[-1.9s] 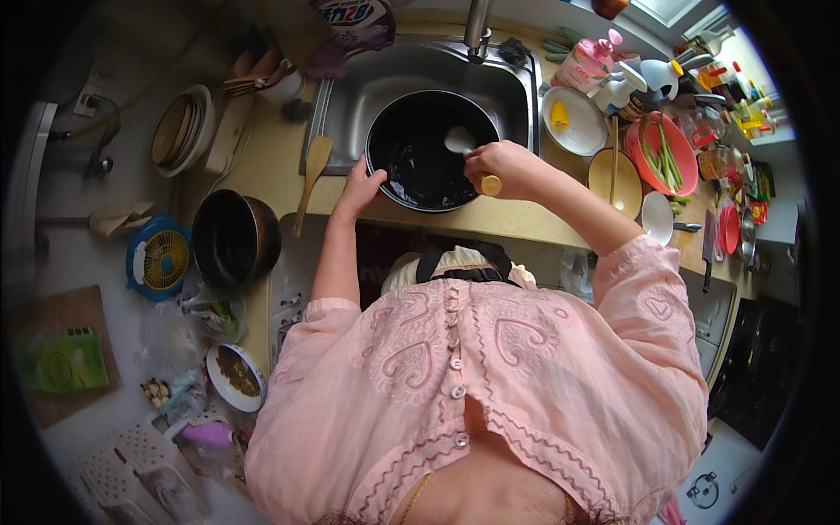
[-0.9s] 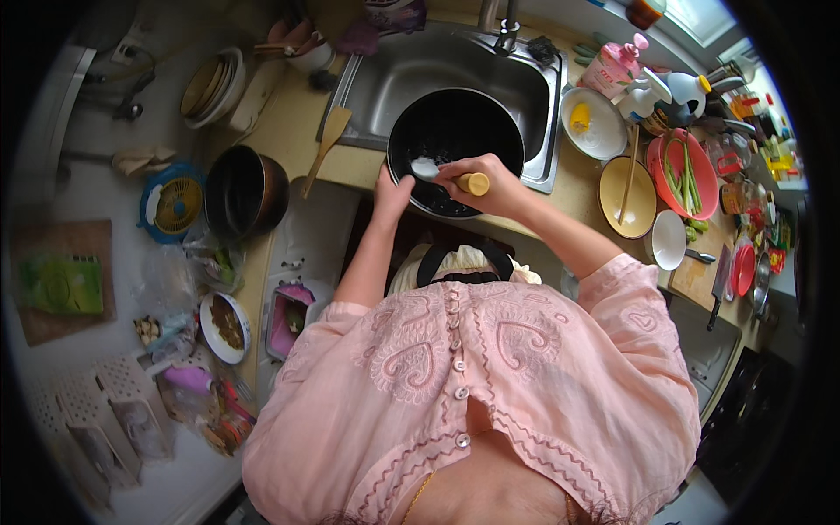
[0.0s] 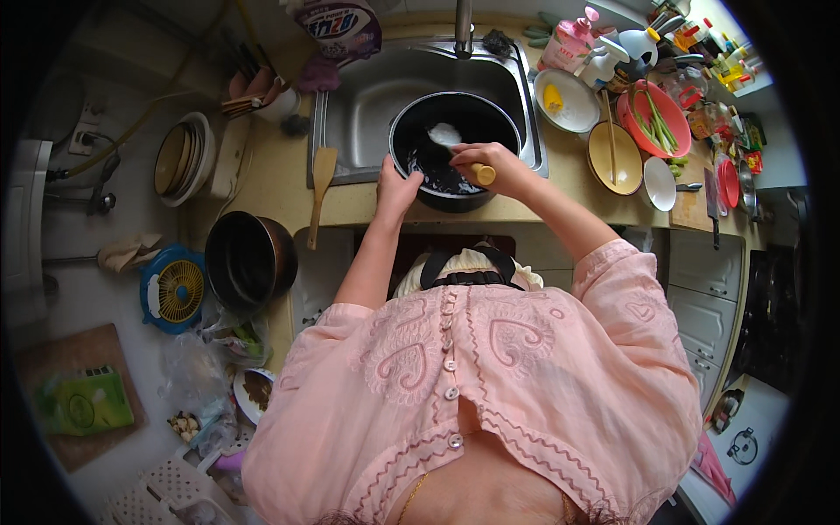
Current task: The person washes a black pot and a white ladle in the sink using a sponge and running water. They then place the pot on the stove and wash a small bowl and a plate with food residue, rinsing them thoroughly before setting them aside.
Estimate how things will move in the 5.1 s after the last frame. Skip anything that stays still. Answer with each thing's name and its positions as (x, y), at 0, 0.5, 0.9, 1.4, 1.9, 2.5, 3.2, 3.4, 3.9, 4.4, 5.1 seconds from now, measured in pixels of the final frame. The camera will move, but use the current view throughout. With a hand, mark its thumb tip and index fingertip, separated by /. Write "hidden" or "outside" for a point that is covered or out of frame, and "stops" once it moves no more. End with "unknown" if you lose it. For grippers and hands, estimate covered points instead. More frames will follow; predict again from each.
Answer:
black pot: (454, 150) (455, 139) (437, 138) (430, 140) (435, 140) (431, 134) (429, 136) (431, 140) (425, 164) stops
white dish brush with wooden handle: (461, 151) (451, 141) (461, 122) (437, 127) (435, 109) (438, 117) (478, 128) (444, 128) (427, 185) (440, 143) (447, 204)
left hand: (416, 169)/(405, 152) (419, 149)/(411, 138) (389, 151)/(388, 136) (383, 150)/(381, 132) (380, 156)/(377, 137) (403, 157)/(383, 136) (395, 165)/(380, 141) (395, 174)/(380, 145) (378, 184)/(369, 181) (419, 218)/(398, 200) (409, 218)/(392, 196)
right hand: (465, 174)/(458, 167) (458, 156)/(451, 147) (470, 127)/(466, 118) (454, 141)/(444, 136) (455, 118)/(446, 113) (450, 129)/(441, 120) (479, 121)/(482, 118) (453, 146)/(451, 127) (438, 188)/(434, 182) (470, 123)/(455, 129) (449, 211)/(445, 208)

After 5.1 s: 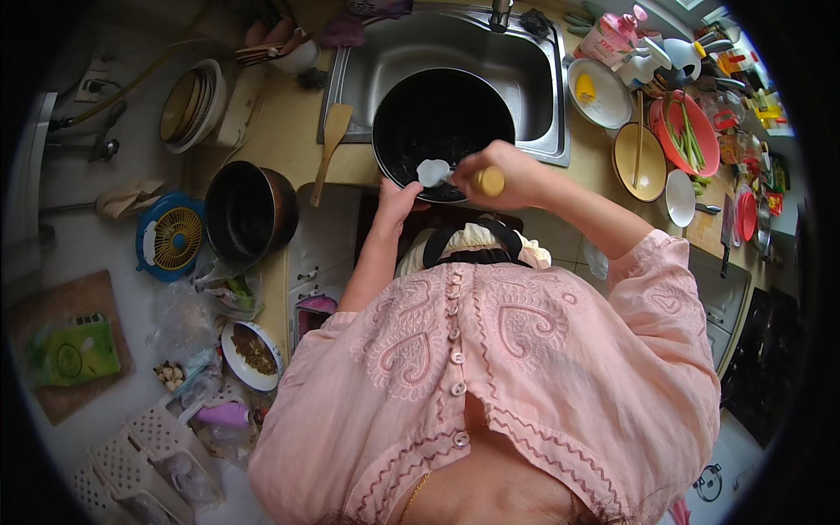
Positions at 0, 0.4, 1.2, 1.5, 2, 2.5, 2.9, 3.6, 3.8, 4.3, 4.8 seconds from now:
black pot: (444, 135) (443, 128) (499, 124) (535, 125) (543, 111) (557, 112) (538, 100) (474, 96) (468, 102) (463, 106) (458, 110)
white dish brush with wooden handle: (461, 177) (480, 131) (553, 144) (576, 119) (527, 98) (495, 108) (472, 114) (529, 104) (503, 111) (484, 107) (484, 107)
left hand: (419, 186)/(405, 160) (408, 157)/(405, 151) (450, 144)/(449, 137) (493, 154)/(495, 148) (508, 159)/(508, 159) (510, 150)/(519, 153) (516, 139)/(524, 140) (437, 126)/(432, 117) (427, 127)/(425, 118) (419, 134)/(418, 128) (417, 141)/(414, 135)
right hand: (462, 185)/(458, 181) (485, 160)/(478, 150) (574, 156)/(567, 146) (605, 140)/(599, 127) (548, 120)/(546, 105) (511, 128)/(505, 113) (485, 130)/(479, 117) (541, 114)/(539, 105) (504, 123)/(508, 115) (524, 47)/(505, 27) (494, 32)/(493, 33)

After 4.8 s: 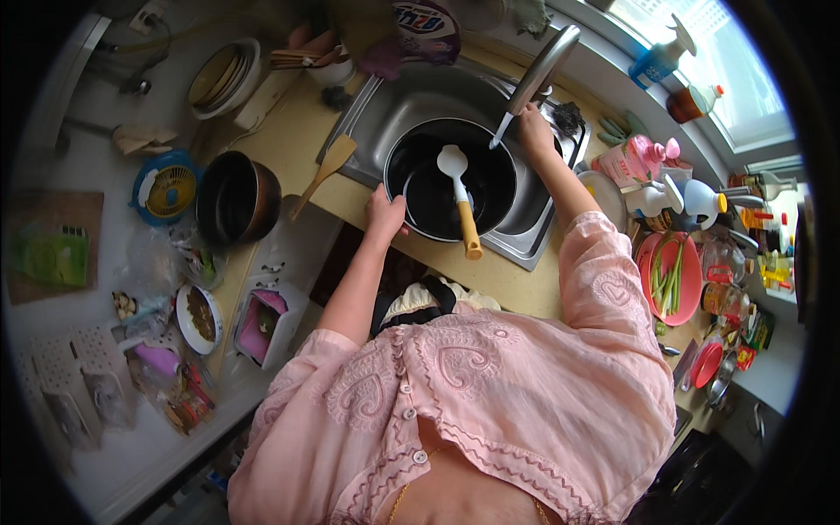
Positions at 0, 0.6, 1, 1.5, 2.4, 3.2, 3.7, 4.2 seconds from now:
black pot: (450, 180) (461, 169) (456, 172) (454, 170) (465, 169) (457, 173) stops
metal faucet handle: (530, 106) (543, 99) (538, 99) (541, 99) (553, 105) (541, 102) stops
left hand: (399, 196)/(400, 189) (413, 185)/(409, 181) (417, 184)/(409, 179) (422, 179)/(412, 174) (426, 175)/(417, 175) (413, 178)/(410, 176) (413, 178)/(410, 175) (411, 187)/(410, 183)
right hand: (521, 112)/(521, 111) (531, 107)/(528, 108) (528, 99)/(534, 104) (537, 104)/(533, 99) (542, 108)/(545, 105) (528, 110)/(525, 112) (529, 110)/(527, 113) (523, 106)/(527, 102)

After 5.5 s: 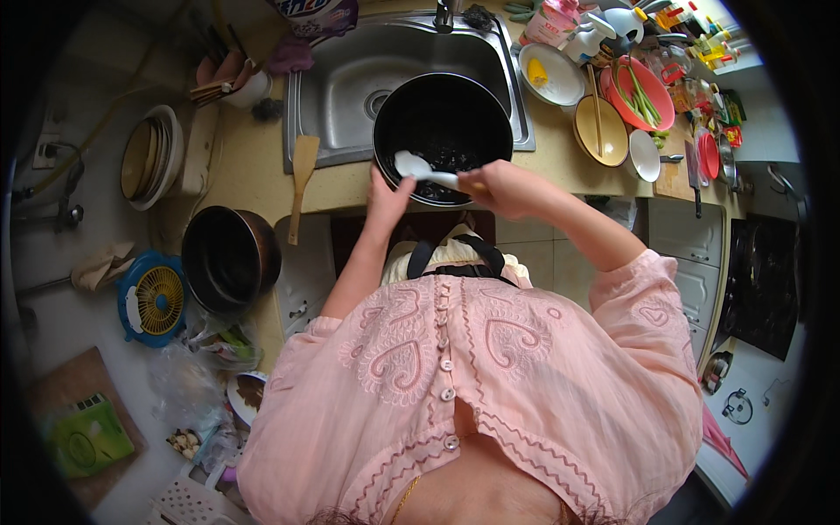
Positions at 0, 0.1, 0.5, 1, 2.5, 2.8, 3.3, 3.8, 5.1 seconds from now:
black pot: (442, 139) (445, 138) (430, 142) (428, 137) (425, 137) (427, 136) (414, 123) (435, 118) (429, 120)
white dish brush with wooden handle: (446, 179) (446, 150) (432, 179) (450, 184) (433, 166) (460, 176) (438, 162) (477, 105) (539, 153)
left hand: (417, 181)/(392, 153) (427, 189)/(399, 159) (396, 178)/(381, 155) (390, 176)/(377, 156) (425, 191)/(406, 175) (419, 188)/(409, 177) (385, 162)/(379, 145) (398, 139)/(395, 137) (385, 153)/(374, 135)
right hand: (478, 190)/(463, 179) (464, 166)/(454, 156) (454, 190)/(444, 179) (474, 197)/(461, 187) (465, 178)/(448, 164) (492, 190)/(482, 187) (477, 163)/(469, 157) (511, 145)/(505, 126) (484, 114)/(486, 104)

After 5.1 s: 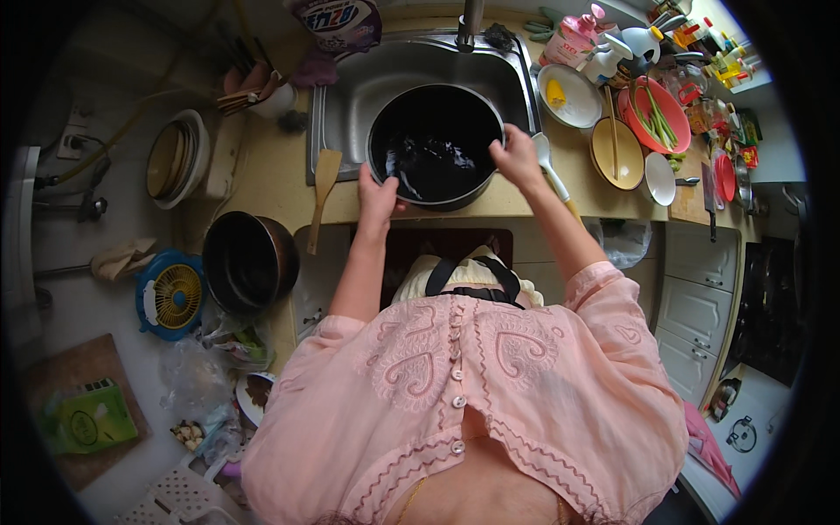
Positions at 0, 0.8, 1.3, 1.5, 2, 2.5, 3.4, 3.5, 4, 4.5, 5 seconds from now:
black pot: (436, 146) (438, 106) (459, 112) (461, 111) (436, 106) (438, 108) (554, 172) (573, 183) (690, 316) (721, 348) (743, 354)
left hand: (392, 177)/(382, 160) (400, 136)/(391, 129) (417, 139)/(414, 140) (414, 133)/(413, 135) (400, 134)/(391, 128) (384, 111)/(387, 123) (509, 132)/(500, 142) (529, 143)/(519, 149) (690, 284)/(686, 278) (729, 319)/(725, 314) (747, 322)/(744, 325)
right hand: (491, 139)/(493, 129) (489, 93)/(493, 89) (496, 97)/(501, 85) (501, 90)/(505, 81) (481, 95)/(484, 79) (487, 99)/(493, 90) (600, 196)/(599, 188) (612, 209)/(611, 200) (696, 349)/(697, 343) (716, 381)/(718, 377) (746, 378)/(746, 375)

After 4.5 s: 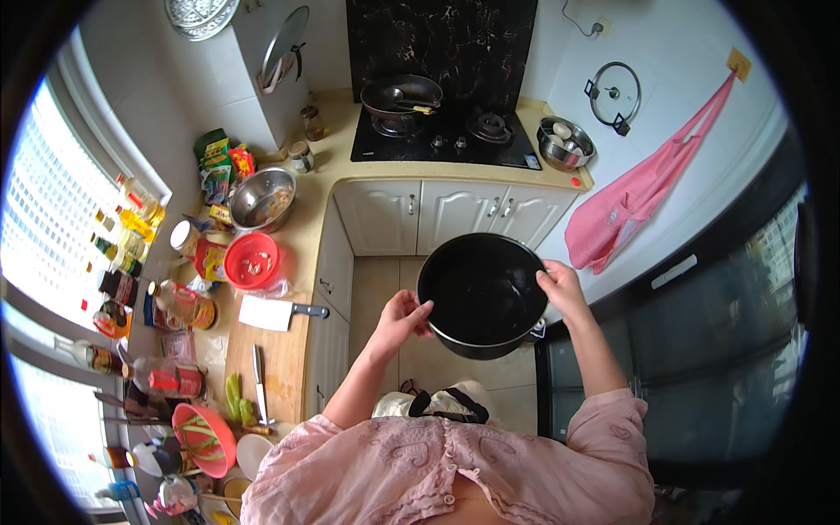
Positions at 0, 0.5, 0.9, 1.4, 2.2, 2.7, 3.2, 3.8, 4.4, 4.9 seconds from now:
black pot: (482, 294) (500, 170) (488, 104) (465, 77) (446, 74) (438, 70) (435, 72) (484, 92) (495, 110) (497, 96)
left hand: (429, 302)/(422, 307) (450, 179)/(455, 186) (455, 128)/(454, 128) (443, 105)/(447, 107) (442, 110)/(448, 107) (448, 111)/(451, 109) (444, 115)/(448, 112) (463, 103)/(458, 108) (474, 111)/(471, 116) (479, 109)/(480, 113)
right hand: (537, 273)/(531, 263) (538, 150)/(533, 144) (511, 79)/(510, 76) (474, 53)/(475, 51) (436, 51)/(434, 51) (409, 61)/(407, 62) (407, 61)/(403, 62) (512, 82)/(513, 79) (522, 115)/(523, 113) (506, 97)/(505, 93)

